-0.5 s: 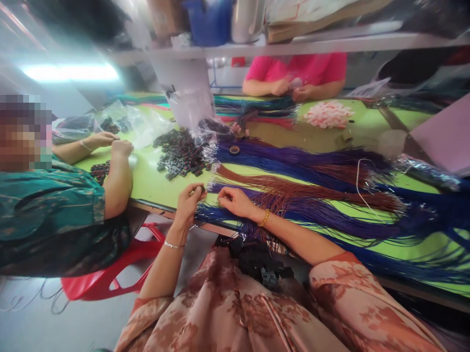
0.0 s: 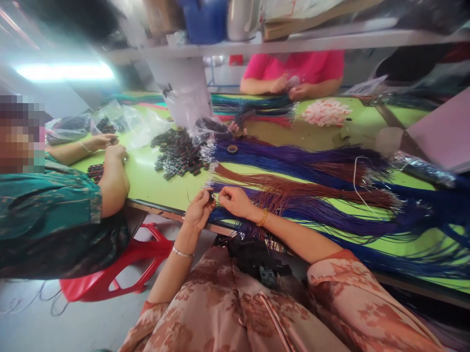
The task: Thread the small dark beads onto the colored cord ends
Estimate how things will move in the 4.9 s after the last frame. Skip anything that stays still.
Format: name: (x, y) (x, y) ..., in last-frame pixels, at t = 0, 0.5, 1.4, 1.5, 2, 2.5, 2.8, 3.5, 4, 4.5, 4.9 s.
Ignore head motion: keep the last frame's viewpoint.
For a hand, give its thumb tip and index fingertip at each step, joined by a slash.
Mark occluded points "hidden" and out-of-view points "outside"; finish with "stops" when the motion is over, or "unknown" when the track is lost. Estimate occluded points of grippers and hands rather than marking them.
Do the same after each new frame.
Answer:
small black connector bead: (211, 197) (211, 197) (215, 201) (214, 201) (212, 206) (213, 206) (215, 203) (215, 200) stops
thin blue cord: (218, 198) (217, 199) (219, 202) (218, 203) (219, 208) (219, 208) (220, 207) hidden hidden hidden hidden
left hand: (211, 191)/(212, 190) (211, 194)/(211, 192) (216, 197)/(212, 199) (215, 196)/(212, 197) (214, 200)/(211, 200) (215, 200)/(212, 199) (214, 199)/(212, 198) (213, 195)/(213, 194) stops
right hand: (221, 199)/(222, 202) (220, 200)/(222, 204) (219, 202)/(221, 205) (218, 201)/(220, 205) (223, 191)/(223, 192) (229, 186)/(228, 187) (227, 182)/(227, 182) (220, 197)/(220, 198) (223, 201)/(222, 202) (222, 204)/(221, 205) (225, 183)/(225, 186)

